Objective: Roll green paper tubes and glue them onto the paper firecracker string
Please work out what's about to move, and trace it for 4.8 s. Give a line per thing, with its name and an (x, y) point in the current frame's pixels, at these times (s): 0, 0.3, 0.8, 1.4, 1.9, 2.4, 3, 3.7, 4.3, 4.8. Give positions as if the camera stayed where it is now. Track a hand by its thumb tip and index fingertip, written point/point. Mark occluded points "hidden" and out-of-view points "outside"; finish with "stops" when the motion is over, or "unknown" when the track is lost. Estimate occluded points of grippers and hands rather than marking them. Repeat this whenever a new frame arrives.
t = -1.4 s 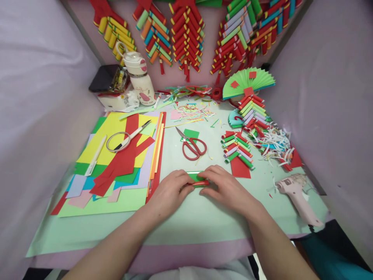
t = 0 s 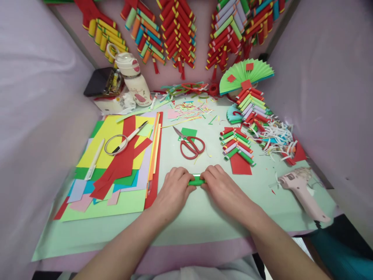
green paper tube: (196, 180) (198, 181) (197, 179) (198, 179) (195, 174) (198, 171) (195, 165) (173, 145) (147, 135) (177, 145)
left hand: (193, 185)/(193, 183) (195, 185)/(196, 181) (194, 183)/(195, 180) (194, 181)/(195, 178) (189, 179)/(193, 166) (193, 176)/(197, 172) (189, 170)/(195, 161) (173, 141)/(174, 144) (146, 132)/(147, 134) (182, 150)/(183, 141)
right hand: (203, 183)/(202, 183) (204, 182)/(204, 184) (203, 181)/(203, 183) (203, 178)/(204, 181) (202, 176)/(198, 177) (202, 171)/(197, 173) (200, 168)/(196, 166) (178, 152)/(180, 141) (178, 161)/(176, 159) (186, 154)/(180, 145)

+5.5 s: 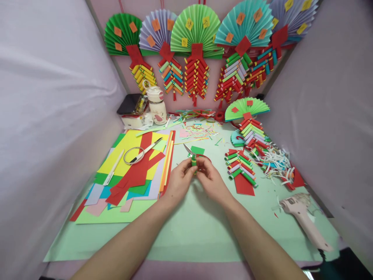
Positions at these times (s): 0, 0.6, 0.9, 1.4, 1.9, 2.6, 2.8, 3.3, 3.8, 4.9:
green paper tube: (194, 163) (191, 163) (192, 167) (194, 172) (193, 171) (191, 171) (191, 169) (194, 170) stops
left hand: (198, 167)/(199, 159) (197, 167)/(197, 161) (198, 166)/(197, 159) (199, 171)/(202, 169) (195, 167)/(200, 167) (196, 167)/(199, 167) (197, 166)/(196, 167) (198, 171)/(199, 171) stops
right hand: (197, 172)/(193, 161) (197, 175)/(191, 158) (194, 180)/(192, 154) (194, 183)/(193, 153) (191, 184)/(198, 151) (189, 184)/(196, 152) (197, 173)/(197, 157) (200, 167)/(198, 166) (200, 167)/(199, 168) (202, 167)/(201, 169)

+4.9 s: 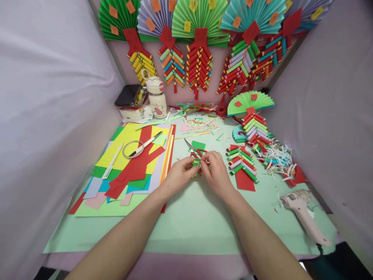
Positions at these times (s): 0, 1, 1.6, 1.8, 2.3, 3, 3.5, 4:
green paper tube: (196, 165) (193, 166) (197, 172) (198, 172) stops
right hand: (203, 162)/(202, 164) (287, 142)/(282, 137) (194, 184)/(198, 152) (194, 185)/(199, 152) (193, 184)/(205, 150) (201, 187)/(209, 150) (201, 188)/(207, 152) (199, 185)/(205, 153)

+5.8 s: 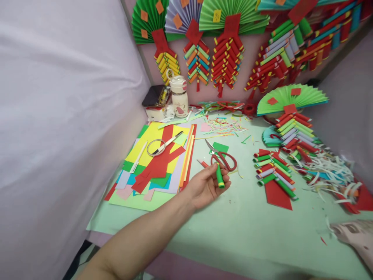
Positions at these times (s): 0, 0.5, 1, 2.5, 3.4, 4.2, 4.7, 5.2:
green paper tube: (220, 176) (220, 176) (221, 176) (230, 192) (242, 179) (240, 180) (247, 179) (286, 243)
left hand: (215, 165)/(223, 168) (216, 164)/(222, 167) (218, 167)/(221, 168) (237, 183)/(235, 185) (232, 182)/(227, 179) (234, 181)/(229, 180) (229, 172)/(226, 173) (287, 249)/(277, 246)

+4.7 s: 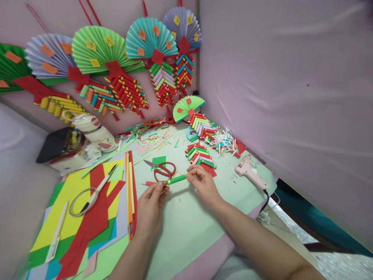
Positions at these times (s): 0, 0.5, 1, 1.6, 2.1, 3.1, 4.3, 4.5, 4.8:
green paper tube: (177, 179) (207, 207) (208, 179) (198, 173) (194, 171) (199, 175) stops
pink hot glue gun: (249, 172) (249, 172) (247, 169) (239, 178) (228, 182) stops
left hand: (162, 182)/(164, 183) (210, 210)/(209, 212) (212, 185)/(209, 180) (199, 174)/(200, 172) (197, 174)/(194, 174) (200, 178)/(201, 171) stops
right hand: (187, 174)/(188, 178) (218, 201)/(214, 204) (244, 177)/(252, 168) (242, 187)/(234, 189) (232, 187)/(222, 193) (226, 193)/(224, 197) (226, 189)/(221, 198) stops

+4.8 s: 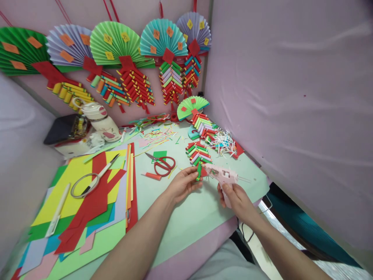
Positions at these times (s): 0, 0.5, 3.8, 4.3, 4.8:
green paper tube: (199, 171) (200, 172) hidden (199, 163) (198, 163)
pink hot glue gun: (224, 178) (226, 177) (248, 170) stops
right hand: (222, 183)/(218, 192) (224, 182)/(219, 192) (220, 176)/(216, 167) (208, 179)/(204, 174) (208, 180)/(204, 174)

